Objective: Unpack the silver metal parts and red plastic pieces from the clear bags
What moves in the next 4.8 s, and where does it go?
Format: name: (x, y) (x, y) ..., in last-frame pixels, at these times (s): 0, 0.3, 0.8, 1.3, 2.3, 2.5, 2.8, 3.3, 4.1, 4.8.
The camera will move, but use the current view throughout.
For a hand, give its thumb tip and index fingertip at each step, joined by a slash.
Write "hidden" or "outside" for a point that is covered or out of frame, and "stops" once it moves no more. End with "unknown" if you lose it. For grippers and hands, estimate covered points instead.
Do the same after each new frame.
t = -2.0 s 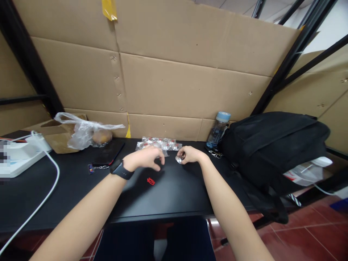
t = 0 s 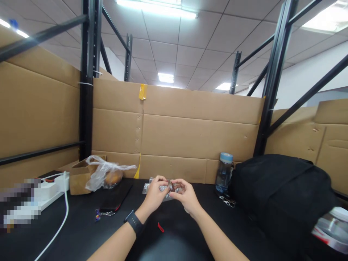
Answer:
silver metal disc: (171, 186) (172, 186) (171, 185) (171, 186) (170, 185) (171, 186) (172, 186) (166, 197) (177, 208) (177, 208)
silver metal disc: hidden hidden hidden hidden hidden hidden hidden (179, 194) (188, 209) (189, 208)
red plastic piece: hidden hidden hidden hidden (168, 187) (168, 187) (168, 189) (171, 196) (178, 204) (178, 204)
red plastic piece: (160, 227) (160, 227) (160, 227) (160, 227) (160, 227) (160, 227) (160, 227) (160, 227) (166, 215) (167, 194)
left hand: (170, 187)/(171, 188) (169, 186)/(171, 186) (168, 188)/(170, 186) (168, 186)/(169, 186) (169, 186)/(170, 186) (170, 186)/(171, 186) (171, 188)/(171, 188) (173, 201)/(173, 198) (163, 219)/(164, 221) (169, 195)/(168, 196)
right hand: (170, 196)/(172, 184) (170, 195)/(173, 183) (169, 195)/(172, 184) (169, 194)/(173, 185) (170, 192)/(172, 186) (174, 185)/(172, 187) (174, 190)/(173, 190) (175, 194)/(174, 195) (180, 196)/(178, 198) (190, 216)/(185, 206)

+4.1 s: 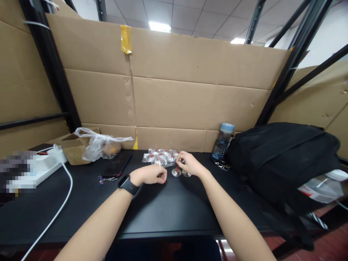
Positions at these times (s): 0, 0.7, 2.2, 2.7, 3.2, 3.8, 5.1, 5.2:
silver metal disc: (186, 173) (187, 173) (188, 173) (188, 171) (172, 156) (169, 156) (167, 166) (167, 166)
red plastic piece: (165, 182) (166, 162) (165, 158) (165, 156) (168, 157) (167, 158) (167, 163) (167, 163)
left hand: (163, 182)/(164, 183) (168, 163)/(167, 163) (168, 158)/(168, 160) (168, 156)/(168, 158) (171, 158)/(172, 158) (169, 157)/(170, 158) (170, 165)/(170, 166) (169, 165)/(169, 165)
right hand: (178, 163)/(177, 164) (188, 178)/(184, 170) (194, 179)/(183, 169) (192, 177)/(184, 169) (173, 164)/(172, 151) (170, 164)/(173, 157) (175, 165)/(175, 164) (177, 166)/(176, 165)

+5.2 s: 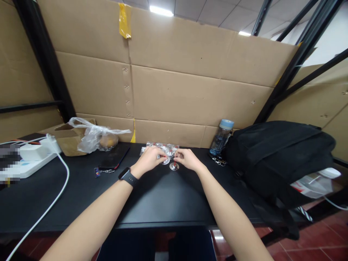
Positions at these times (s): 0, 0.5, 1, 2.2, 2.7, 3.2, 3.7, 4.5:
silver metal disc: (174, 166) (173, 166) (170, 150) (172, 149) (180, 158) (180, 163) (179, 164) hidden
silver metal disc: (166, 160) (163, 156) (166, 151) (168, 150) (173, 167) (175, 167) (174, 167) hidden
left hand: (167, 159)/(167, 160) (165, 155)/(165, 157) (166, 148)/(166, 150) (165, 151)/(169, 149) (165, 169)/(176, 172) stops
right hand: (175, 160)/(175, 159) (175, 164)/(174, 165) (172, 150)/(173, 150) (170, 154)/(170, 144) (178, 167)/(175, 156) (181, 172)/(179, 163) (179, 172)/(178, 164) (180, 170)/(176, 166)

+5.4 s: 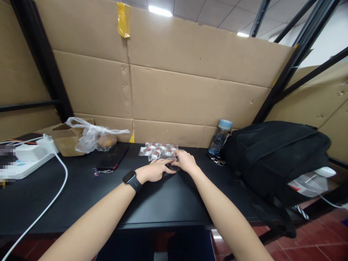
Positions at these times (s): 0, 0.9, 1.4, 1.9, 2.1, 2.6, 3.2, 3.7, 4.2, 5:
small clear bag: (172, 164) (170, 157) (169, 159) stops
left hand: (162, 172)/(176, 173) (163, 158)/(163, 159) (161, 161)/(165, 160) (161, 164)/(165, 161) (163, 158)/(166, 156) (165, 166)/(169, 161) (167, 169)/(172, 164) (163, 163)/(166, 155) (144, 162)/(147, 157) (153, 164)/(157, 158)
right hand: (172, 165)/(175, 157) (175, 159)/(175, 160) (173, 161)/(173, 155) (172, 163)/(169, 160) (173, 158)/(171, 158) (180, 152)/(180, 151) (180, 151)/(182, 152) (178, 161)/(177, 155) (181, 167)/(186, 155) (171, 167)/(165, 160)

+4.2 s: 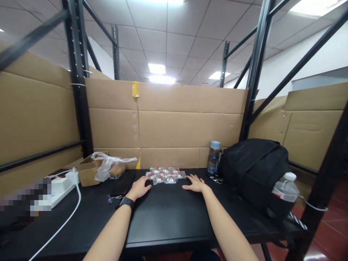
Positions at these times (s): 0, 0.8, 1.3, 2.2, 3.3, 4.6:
small clear bag: (170, 180) (170, 180) (163, 188) (169, 185) hidden (195, 171)
silver discs with red pieces: hidden hidden (163, 189) (168, 185) (172, 194) (167, 198)
left hand: (150, 186)/(151, 181) (158, 187)/(160, 181) (159, 194)/(164, 186) (166, 192)/(167, 186) (170, 200)/(175, 195) (169, 184)/(168, 177)
right hand: (183, 187)/(187, 176) (173, 188)/(168, 182) (170, 192)/(163, 187) (172, 177)/(171, 182) unknown

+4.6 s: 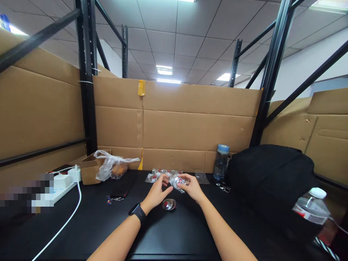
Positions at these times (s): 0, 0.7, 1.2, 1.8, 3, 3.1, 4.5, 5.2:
small clear bag: (179, 183) (171, 183) (171, 185) (176, 178) (200, 179) (201, 180) hidden hidden
silver discs with red pieces: (179, 182) (172, 183) (171, 186) (168, 192) (158, 203) stops
left hand: (172, 189)/(171, 182) (170, 186)/(169, 182) (169, 184)/(166, 181) (171, 192)/(173, 182) (141, 176)/(145, 173) (141, 177)/(145, 173) (144, 177)/(147, 173) (159, 186)/(163, 181)
right hand: (177, 186)/(178, 178) (171, 188)/(171, 182) (175, 193)/(171, 178) (182, 173)/(179, 176) (200, 184)/(197, 178) (202, 185)/(198, 179) (167, 204)/(165, 189) (175, 187)/(170, 183)

